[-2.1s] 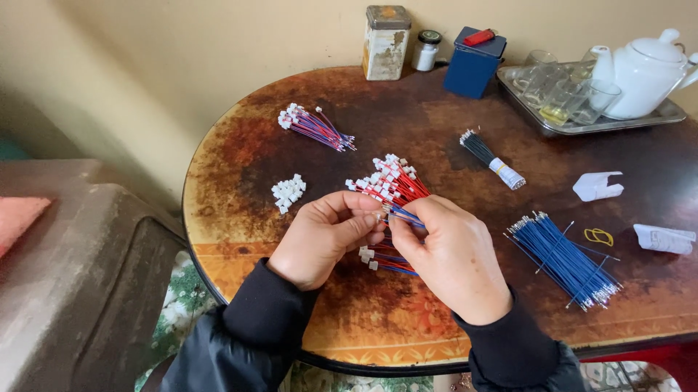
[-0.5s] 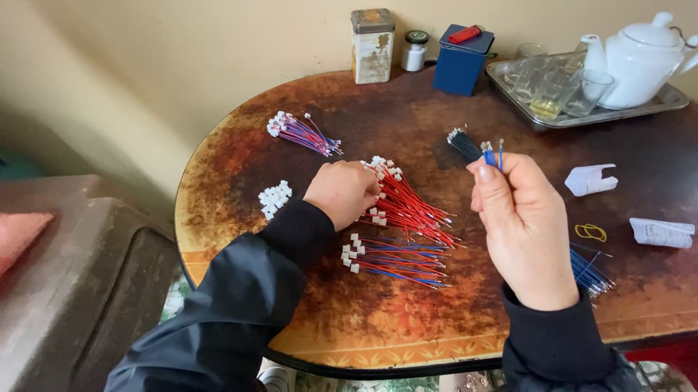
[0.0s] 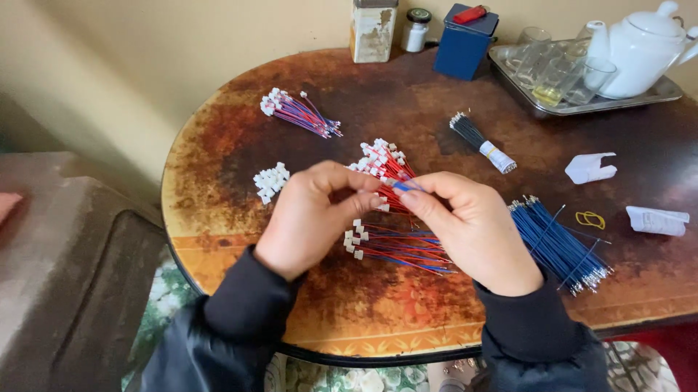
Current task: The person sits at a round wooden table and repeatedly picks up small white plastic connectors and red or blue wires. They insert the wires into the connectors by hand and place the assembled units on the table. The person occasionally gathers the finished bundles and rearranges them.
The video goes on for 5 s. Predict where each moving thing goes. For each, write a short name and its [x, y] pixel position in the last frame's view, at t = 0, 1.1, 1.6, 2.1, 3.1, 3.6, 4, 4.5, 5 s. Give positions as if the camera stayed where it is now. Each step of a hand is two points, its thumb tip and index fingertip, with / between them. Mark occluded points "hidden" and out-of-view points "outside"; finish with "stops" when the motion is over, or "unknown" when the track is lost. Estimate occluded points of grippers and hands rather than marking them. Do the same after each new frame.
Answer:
small bunch of blue wires: [404, 186] [409, 192] [406, 198] [406, 201] [398, 200] [390, 203] [473, 153] [465, 148] [448, 160]
red wire with white connector: [383, 196] [374, 205] [370, 204] [368, 206] [369, 209] [367, 207] [357, 227] hidden hidden
left hand: [382, 200]/[378, 190] [367, 205]/[379, 197] [360, 206]/[367, 189] [358, 205]/[364, 188] [360, 209]/[368, 190] [365, 211]/[369, 192] [355, 218]/[361, 209] [381, 199]/[379, 191] [376, 191]/[380, 189]
right hand: [404, 199]/[397, 190] [387, 203]/[385, 205] [391, 209]/[391, 198] [388, 209]/[388, 208] [387, 207]/[396, 222] [380, 206]/[385, 213] [455, 158]/[438, 164] [464, 160]/[455, 166] [450, 171]/[440, 179]

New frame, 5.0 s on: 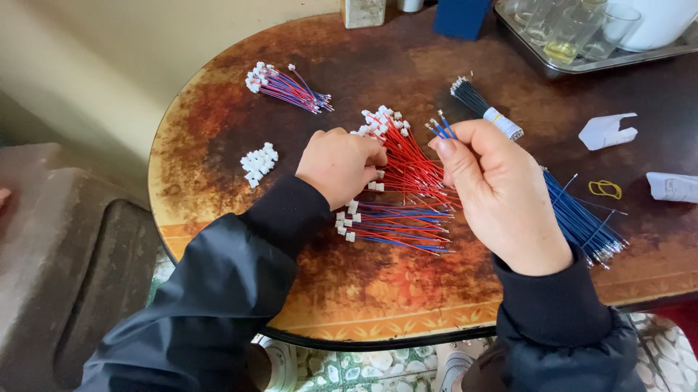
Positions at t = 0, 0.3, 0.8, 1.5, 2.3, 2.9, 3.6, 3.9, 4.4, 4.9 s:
small bunch of blue wires: [445, 131] [425, 145] [382, 172] [402, 176] [401, 178] [399, 179] [398, 179] [390, 182] [520, 100] [423, 151]
red wire with white connector: [381, 174] [379, 151] [370, 176] [365, 181] [367, 187] [365, 187] [365, 187] [367, 187] hidden hidden
left hand: [373, 168]/[378, 166] [374, 151]/[376, 146] [364, 176]/[369, 175] [356, 184]/[365, 168] [359, 189]/[364, 171] [356, 188]/[363, 168] [356, 190]/[362, 171] [362, 192]/[367, 176] [355, 209]/[364, 183] [358, 188]/[357, 181]
right hand: [446, 143]/[437, 153] [429, 155]/[424, 156] [386, 182]/[385, 186] [384, 182]/[388, 184] [385, 186]/[401, 201] [387, 184]/[403, 201] [388, 184]/[403, 201] [376, 188]/[385, 202] [508, 115]/[487, 116] [428, 162]/[426, 172]

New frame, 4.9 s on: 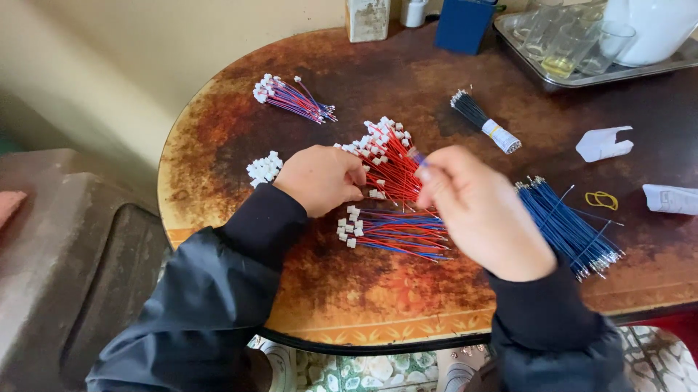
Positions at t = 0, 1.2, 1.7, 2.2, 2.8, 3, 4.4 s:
small bunch of blue wires: [420, 160] [360, 179] [364, 185] [393, 179] [390, 180] [390, 181] [382, 182]
red wire with white connector: [366, 169] [356, 181] [359, 184] [358, 187] [357, 187] [358, 186] [359, 195]
left hand: [358, 195]/[357, 188] [355, 183]/[361, 182] [358, 187]/[360, 183] [351, 184]/[358, 180] [348, 184]/[353, 172] [348, 184]/[352, 171] [348, 192]/[351, 179]
right hand: [425, 170]/[423, 180] [368, 182]/[361, 183] [372, 188]/[366, 198] [374, 189]/[372, 190] [376, 190]/[375, 192] [376, 189]/[376, 194] [378, 192]/[378, 196]

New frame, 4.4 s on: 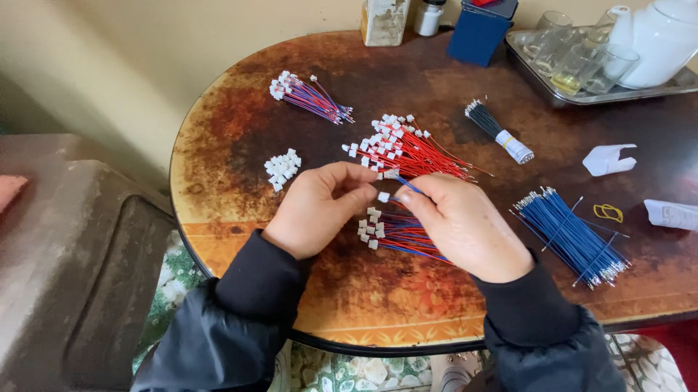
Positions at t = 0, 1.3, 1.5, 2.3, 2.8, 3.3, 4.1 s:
small bunch of blue wires: [409, 185] [411, 177] [406, 183] [437, 179] [422, 190] [420, 192] [411, 196]
red wire with white connector: hidden [397, 174] [395, 175] [387, 179] [383, 187] stops
left hand: [372, 194]/[375, 181] [393, 184]/[393, 185] [391, 180]/[388, 188] [379, 182]/[386, 171] [377, 178]/[390, 181] [379, 178]/[390, 184] [384, 182]/[390, 193]
right hand: [406, 194]/[404, 199] [418, 188]/[414, 187] [410, 192]/[406, 192] [419, 180]/[417, 180] [412, 193]/[408, 198] [411, 196]/[410, 202] [400, 197]/[395, 203]

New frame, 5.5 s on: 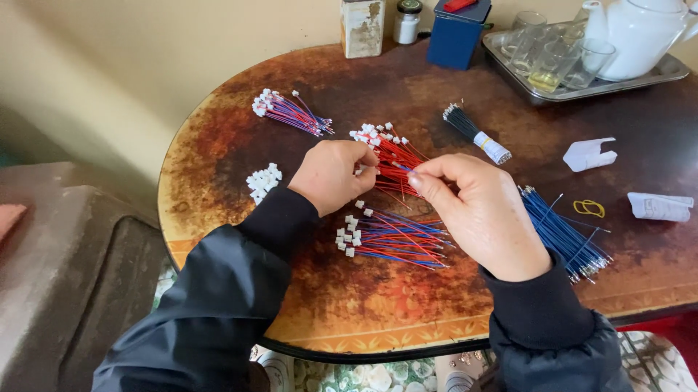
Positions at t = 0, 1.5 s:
small bunch of blue wires: [407, 170] [354, 203]
red wire with white connector: [377, 169] [345, 197]
left hand: [369, 170]/[372, 167] [336, 193]/[351, 186]
right hand: [415, 180]/[415, 186] [369, 204]/[368, 218]

